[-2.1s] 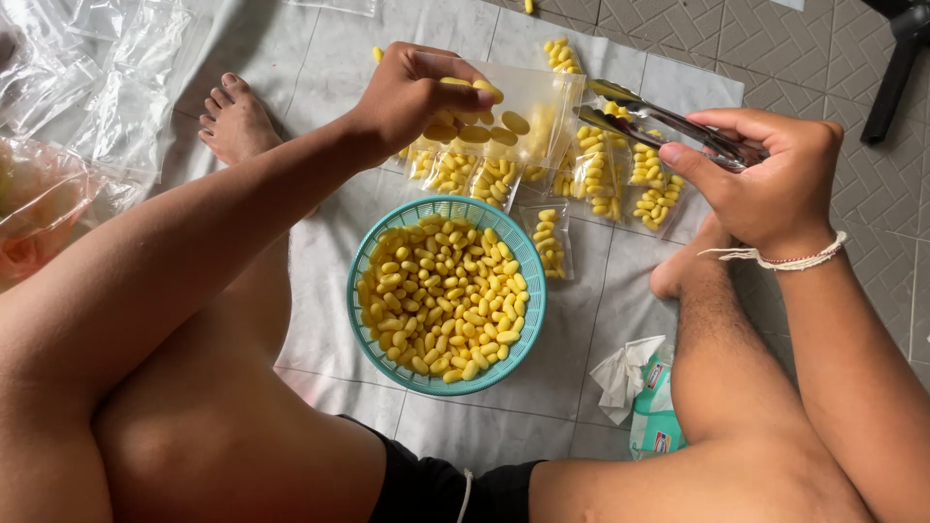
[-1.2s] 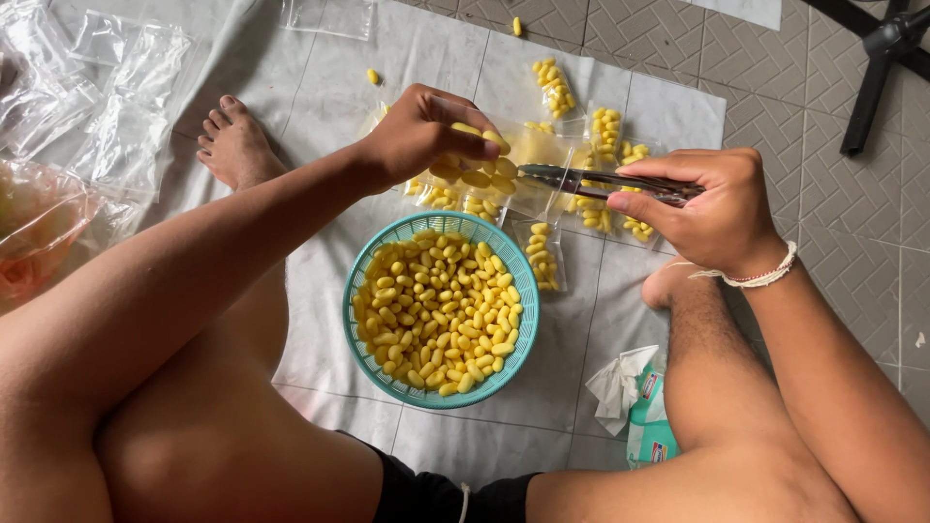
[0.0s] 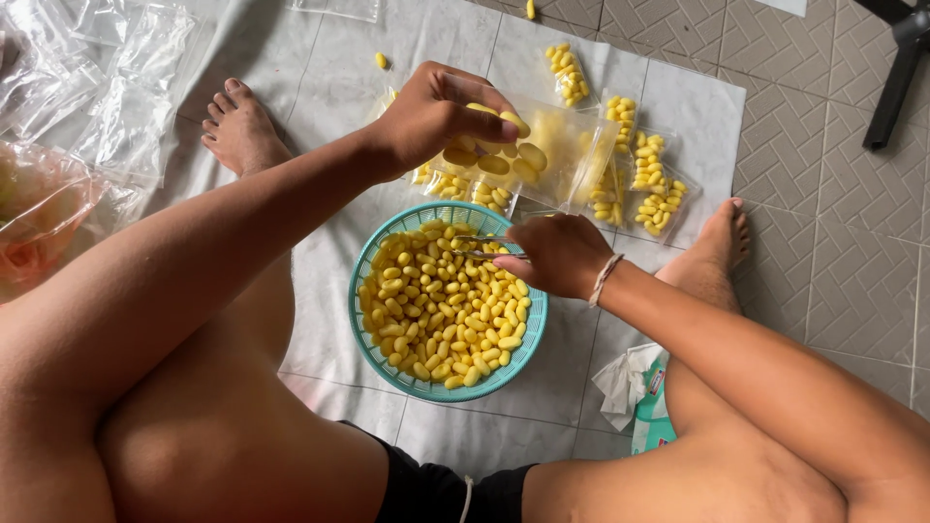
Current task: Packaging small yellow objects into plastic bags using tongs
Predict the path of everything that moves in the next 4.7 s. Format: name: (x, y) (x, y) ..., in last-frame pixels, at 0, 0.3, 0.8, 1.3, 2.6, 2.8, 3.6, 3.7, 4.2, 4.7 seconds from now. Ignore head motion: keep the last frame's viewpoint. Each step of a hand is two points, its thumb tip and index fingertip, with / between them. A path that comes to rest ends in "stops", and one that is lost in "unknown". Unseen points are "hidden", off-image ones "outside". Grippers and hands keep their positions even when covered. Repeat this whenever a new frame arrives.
metal tongs: (491, 247) (495, 242) (559, 212) (659, 157) (647, 158) (640, 162) (656, 174) (620, 196) (500, 246) (521, 228)
clear zip bag with yellow pieces: (526, 150) (526, 148) (506, 130) (498, 122) (529, 140) (532, 149) (519, 120) (519, 130) (552, 163) (523, 139)
yellow oval piece: hidden hidden hidden (570, 129) (535, 124) (534, 129) (525, 106) (530, 119) (557, 159) (529, 132)
left hand: (518, 132)/(515, 131) (516, 132)/(510, 132) (497, 115)/(493, 113) (489, 104)/(486, 106) (514, 125)/(513, 126) (515, 146)/(517, 135) (503, 128)/(504, 109) (506, 137)/(509, 118) (532, 174)/(542, 154) (508, 149)/(513, 130)
right hand: (500, 263)/(517, 247) (509, 255)/(533, 250) (559, 226)/(565, 211) (680, 170)/(692, 155) (658, 171)/(672, 149) (651, 174)/(665, 153) (651, 188)/(669, 167) (620, 213)/(631, 185) (514, 269)/(531, 246) (526, 248)/(541, 216)

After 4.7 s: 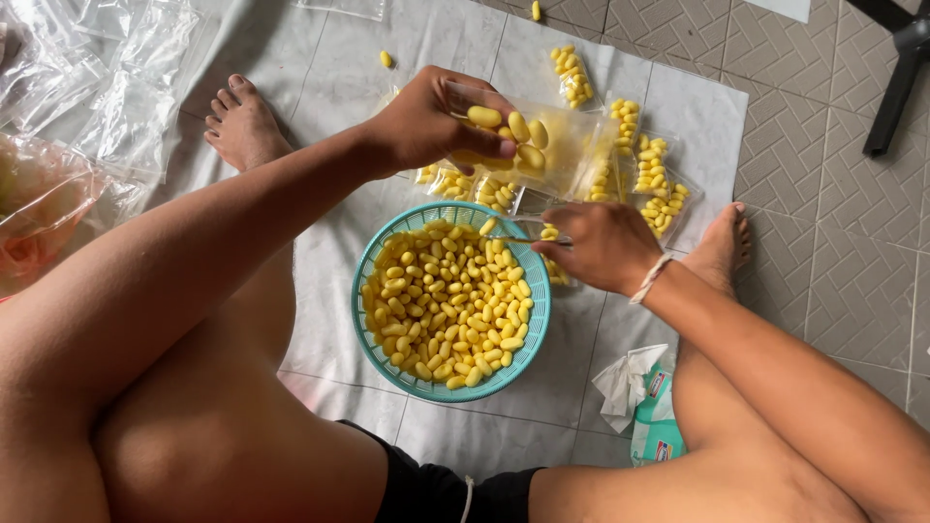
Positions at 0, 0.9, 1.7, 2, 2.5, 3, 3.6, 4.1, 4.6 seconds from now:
metal tongs: (526, 230) (670, 150) (629, 191) (640, 182) (649, 179) (624, 209) (653, 220) (553, 273) (513, 269)
clear zip bag with yellow pieces: (532, 141) (512, 112) (506, 148) (524, 139) (512, 129) (502, 156) (499, 141) (426, 91) (468, 182)
yellow oval piece: (538, 134) (516, 97) hidden hidden hidden hidden hidden hidden hidden
yellow oval piece: (488, 227) (590, 115) (535, 169) (553, 159) (551, 147) (532, 190) (517, 168) hidden hidden
left hand: (517, 150)/(522, 131) (493, 112)/(491, 100) (517, 77)/(511, 118) (517, 51)/(515, 118) (502, 34)/(489, 78) (506, 70)/(487, 105) (485, 55)/(475, 92) (487, 23)/(497, 76) (484, 187)/(491, 226)
right hand: (531, 249)/(546, 218) (675, 179)/(710, 139) (633, 222)/(660, 170) (655, 212)/(688, 161) (647, 224)/(674, 166) (638, 230)/(652, 223) (676, 245)/(707, 248) (602, 284)/(581, 269) (542, 284)/(543, 270)

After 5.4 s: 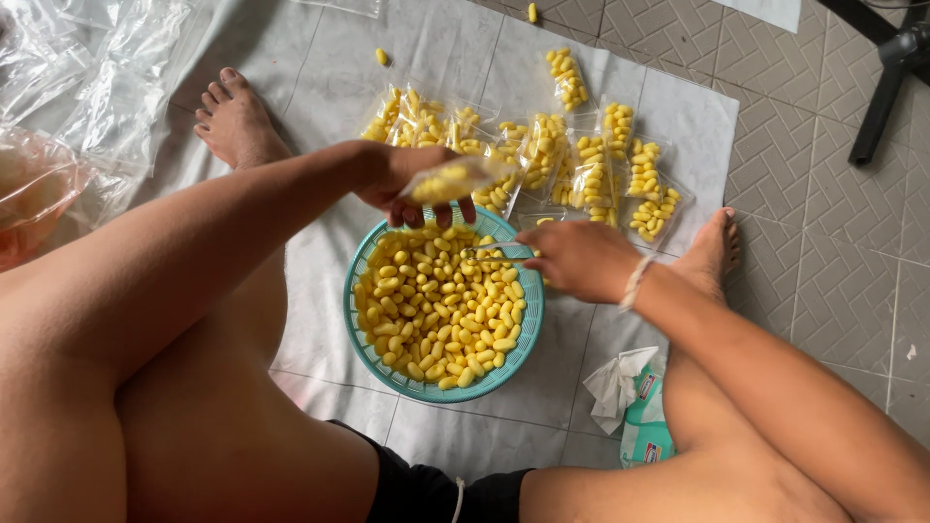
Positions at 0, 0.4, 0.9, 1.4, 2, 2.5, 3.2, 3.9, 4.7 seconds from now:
metal tongs: (501, 251) (612, 170) (598, 205) (593, 224) (603, 239) (593, 231) (579, 201) (590, 200) (504, 271)
clear zip bag with yellow pieces: (455, 180) (434, 171) (451, 205) (448, 221) (460, 232) (459, 226) (475, 190) (455, 219) (437, 219)
yellow oval piece: hidden (519, 144) (496, 194) (502, 223) (494, 238) hidden hidden hidden hidden
left hand: (477, 177)/(465, 220) (460, 178)/(439, 234) (460, 220)/(442, 266) (466, 231)/(441, 279) (467, 236)/(443, 281) (467, 242)/(449, 289) (495, 145)/(488, 214) (475, 246)/(470, 227) (469, 233)/(453, 221)
right hand: (524, 262)/(521, 243) (650, 197)/(640, 158) (629, 225)/(609, 189) (641, 244)/(611, 201) (649, 267)/(622, 213) (618, 257)/(605, 209) (616, 208)/(601, 206) (627, 209)/(618, 204) (525, 285)/(530, 279)

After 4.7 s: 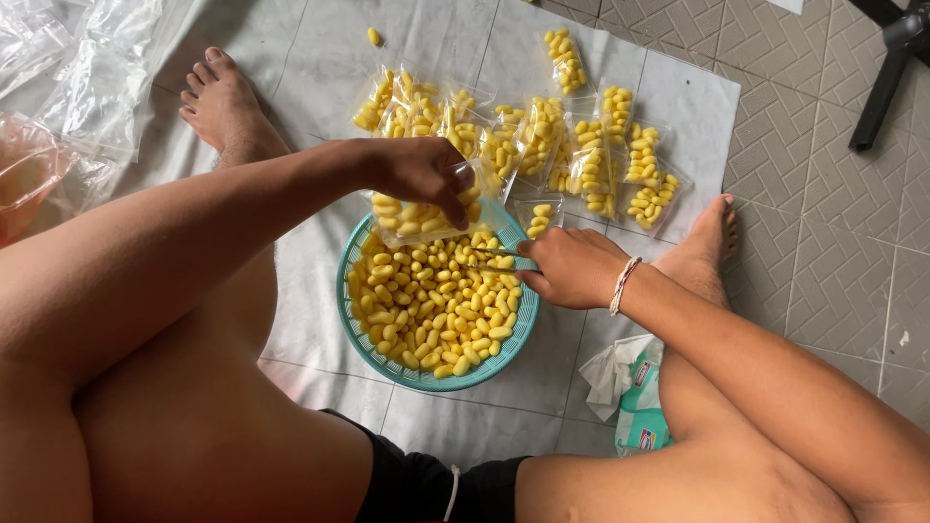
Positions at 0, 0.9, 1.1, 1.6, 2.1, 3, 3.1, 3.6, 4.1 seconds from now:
metal tongs: (500, 260) (610, 177) (593, 198) (588, 192) (521, 260) (488, 281) stops
clear zip bag with yellow pieces: (432, 206) (446, 193) (450, 200) (451, 216) (462, 213) (491, 218) (497, 212) (495, 221) (505, 225)
yellow oval piece: hidden (529, 151) (502, 184) (487, 205) hidden hidden hidden hidden hidden
left hand: (464, 221)/(448, 209) (467, 215)/(449, 203) (474, 218)/(473, 217) (478, 225)/(492, 216) (518, 161)/(525, 185) (554, 188)/(549, 199) (548, 177)/(544, 182) (529, 161)/(526, 164) (535, 187)/(540, 184)
right hand: (521, 274)/(527, 268) (641, 192)/(624, 172) (620, 209)/(604, 188) (612, 210)/(597, 180) (534, 264)/(532, 261) (559, 203)/(556, 201) (564, 196)/(564, 200) (559, 204)/(555, 201) (558, 207)/(556, 210)

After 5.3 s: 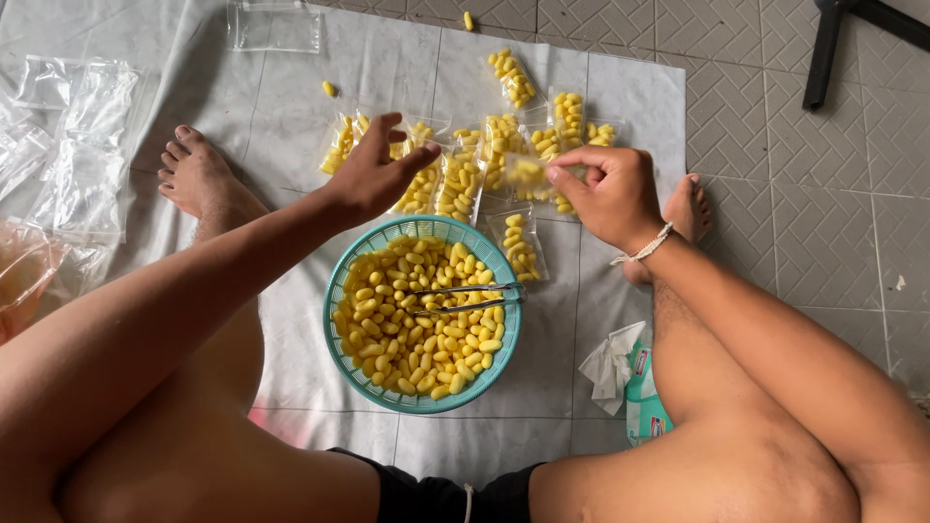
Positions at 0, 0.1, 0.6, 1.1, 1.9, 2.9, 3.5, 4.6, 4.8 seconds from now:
clear zip bag with yellow pieces: (526, 174) (527, 206) (528, 173) stops
empty clear zip bag: hidden hidden hidden hidden hidden hidden hidden (461, 156) (505, 163)
left hand: (441, 149)/(400, 123) (442, 167)/(405, 135) (474, 214)/(448, 172) (496, 323)/(565, 256) (479, 264)/(502, 209) (133, 270)/(71, 239) (108, 243)/(110, 252) (454, 137)/(468, 97) (517, 122)/(527, 68)
right hand: (557, 171)/(553, 164) (553, 184)/(551, 179) (562, 141)/(552, 135) (494, 157)/(524, 212) (457, 163)/(450, 159) (585, 156)/(576, 140) (580, 163)/(573, 153) (481, 275)/(499, 124) (485, 222)/(518, 125)

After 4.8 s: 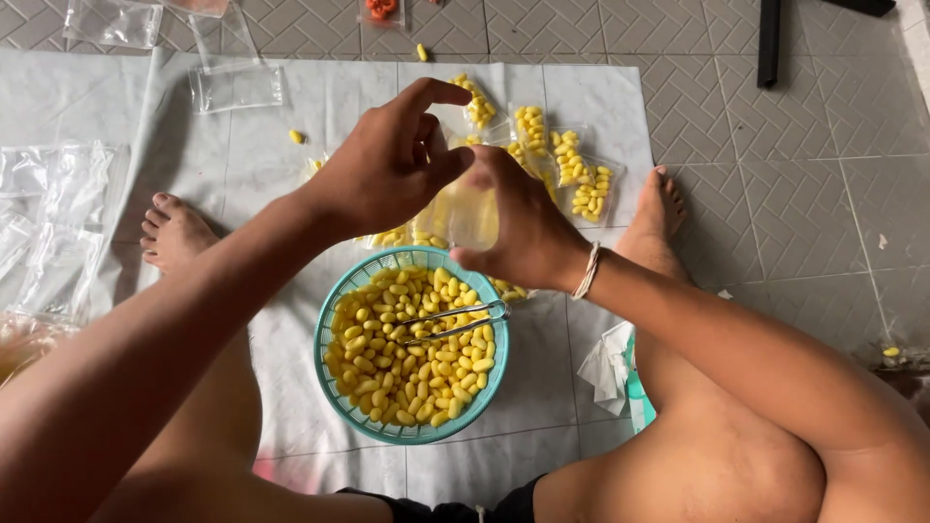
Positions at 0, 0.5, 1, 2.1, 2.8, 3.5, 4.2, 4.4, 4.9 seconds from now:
metal tongs: (455, 321) (455, 321) (455, 321) (455, 321) (455, 321) (455, 321) (455, 321) (449, 322) (446, 288)
empty clear zip bag: (462, 196) (495, 179) (464, 197) (473, 209) (483, 194) (494, 171) (472, 216) (433, 232) (396, 237)
left hand: (465, 157)/(466, 106) (495, 268)/(472, 118) (481, 229)/(471, 158) (493, 269)/(478, 180) (485, 201)/(466, 226) (475, 210)/(457, 215) (489, 251)/(472, 195) (454, 247)/(451, 205) (417, 222)/(451, 188)
right hand: (454, 253)/(471, 157) (473, 235)/(485, 166) (498, 282)/(498, 245) (471, 222)/(467, 217) (488, 205)/(482, 207) (505, 196)/(509, 196) (494, 201)/(497, 215) (487, 316)/(482, 286) (484, 280)/(493, 275)

